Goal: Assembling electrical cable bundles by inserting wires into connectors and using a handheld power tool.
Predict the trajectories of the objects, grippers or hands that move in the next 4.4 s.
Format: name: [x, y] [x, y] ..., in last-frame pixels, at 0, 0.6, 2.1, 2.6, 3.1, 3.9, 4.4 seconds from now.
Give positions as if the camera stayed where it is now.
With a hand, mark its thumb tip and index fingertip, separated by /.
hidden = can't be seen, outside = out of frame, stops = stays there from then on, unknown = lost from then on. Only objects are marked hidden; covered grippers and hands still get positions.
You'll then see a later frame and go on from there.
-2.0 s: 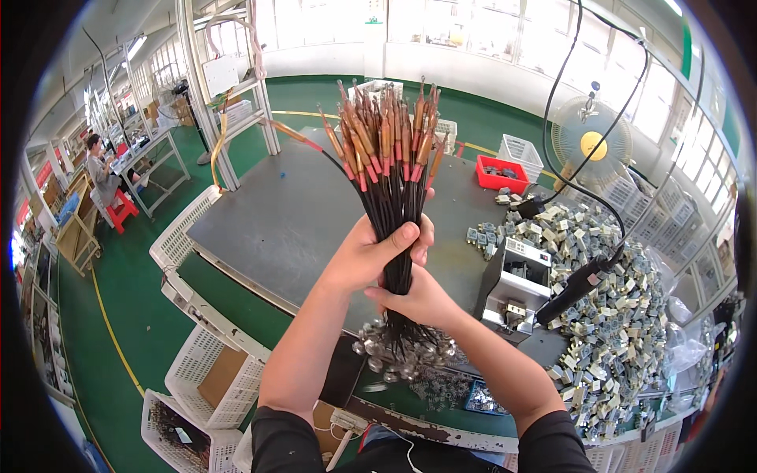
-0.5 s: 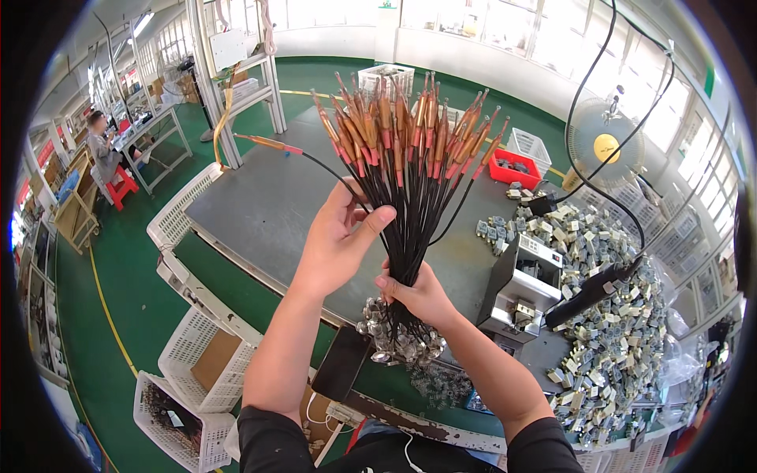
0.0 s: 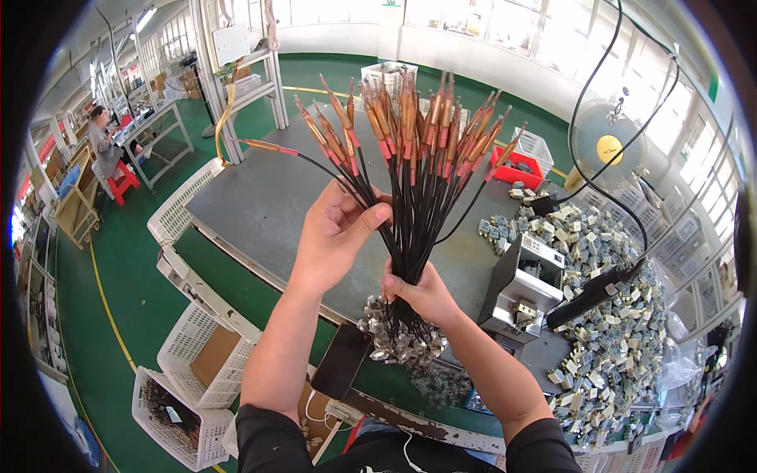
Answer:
bundle of black cables: [410, 236] [411, 237] [414, 232] [413, 232] [417, 236] [443, 242] [478, 273]
left hand: [382, 210]/[374, 194] [384, 214]/[373, 195] [392, 193]/[373, 156] [395, 179]/[388, 171] [389, 172]/[381, 163] [434, 148]/[411, 146] [433, 181]/[418, 179]
right hand: [381, 277]/[388, 272] [384, 277]/[387, 271] [384, 274]/[385, 267] [383, 270]/[387, 266] [383, 269]/[388, 264] [401, 257]/[413, 250] [437, 285]/[445, 277]

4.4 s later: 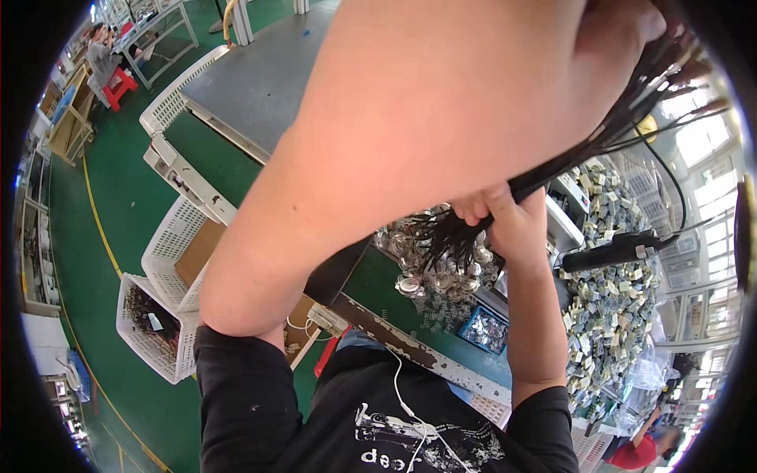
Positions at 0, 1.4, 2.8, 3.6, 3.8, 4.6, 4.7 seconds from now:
bundle of black cables: [550, 168] [575, 214] [572, 225] [517, 179] [510, 170] [476, 114] [476, 115]
single black cable with metal cap: hidden [451, 228] [475, 230] [411, 189] [347, 195] hidden hidden
left hand: [543, 20]/[515, 17] [401, 216]/[400, 207] [366, 222]/[375, 201] [312, 225]/[313, 217] [251, 228]/[251, 223] [339, 201]/[334, 191] [379, 205]/[370, 196]
right hand: [480, 178]/[487, 173] [630, 233]/[597, 212] [640, 241]/[620, 210] [596, 136]/[576, 126] [591, 125]/[572, 122] [439, 102]/[451, 100] [438, 104]/[448, 101]

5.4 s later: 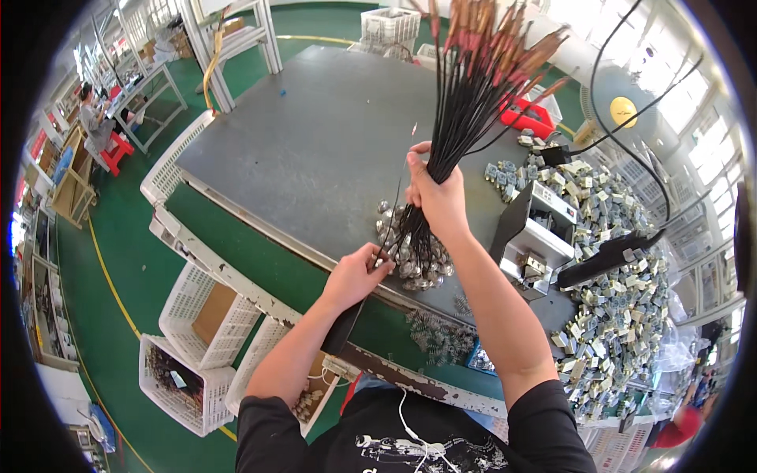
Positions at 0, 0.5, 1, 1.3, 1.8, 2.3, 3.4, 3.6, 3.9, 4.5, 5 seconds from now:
bundle of black cables: [447, 154] [442, 153] [473, 160] [476, 174] [475, 200] [517, 193] [550, 170] [551, 177] [523, 188] [482, 156] [450, 165]
single black cable with metal cap: [396, 203] [396, 194] [296, 163] [287, 174] [282, 182] [313, 173] [318, 152] [321, 169] [327, 173] [251, 163] [384, 143]
left hand: [389, 265]/[379, 260] [391, 271]/[383, 264] [323, 254]/[331, 245] [342, 205]/[341, 200] [364, 202]/[378, 201] [219, 152]/[247, 144] [178, 152]/[196, 144] [168, 153]/[187, 160] [219, 164]/[252, 151] [170, 141]/[205, 135] [393, 181]/[396, 183]
right hand: [407, 155]/[410, 152] [407, 163]/[417, 147] [431, 178]/[423, 165] [433, 207]/[422, 192] [423, 251]/[424, 220] [467, 227]/[473, 204] [522, 181]/[525, 169] [518, 191]/[522, 179] [486, 199]/[491, 191] [437, 156]/[436, 152] [410, 168]/[411, 166]

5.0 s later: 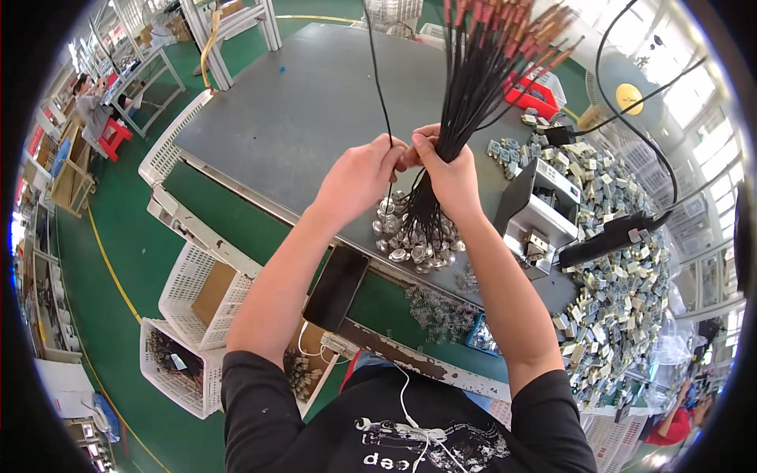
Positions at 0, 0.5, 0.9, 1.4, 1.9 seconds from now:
bundle of black cables: [453, 136] [445, 128] [450, 140] [451, 163] [415, 175]
single black cable with metal cap: [386, 112] [405, 104] [389, 113] [381, 154] [382, 174]
left hand: [394, 151]/[398, 154] [396, 162]/[402, 156] [390, 122]/[388, 81] [380, 133]/[374, 107] [399, 239]/[359, 162]
right hand: [412, 138]/[412, 137] [407, 133]/[401, 136] [407, 174]/[408, 173] [400, 215]/[406, 212] [385, 223]/[404, 231]

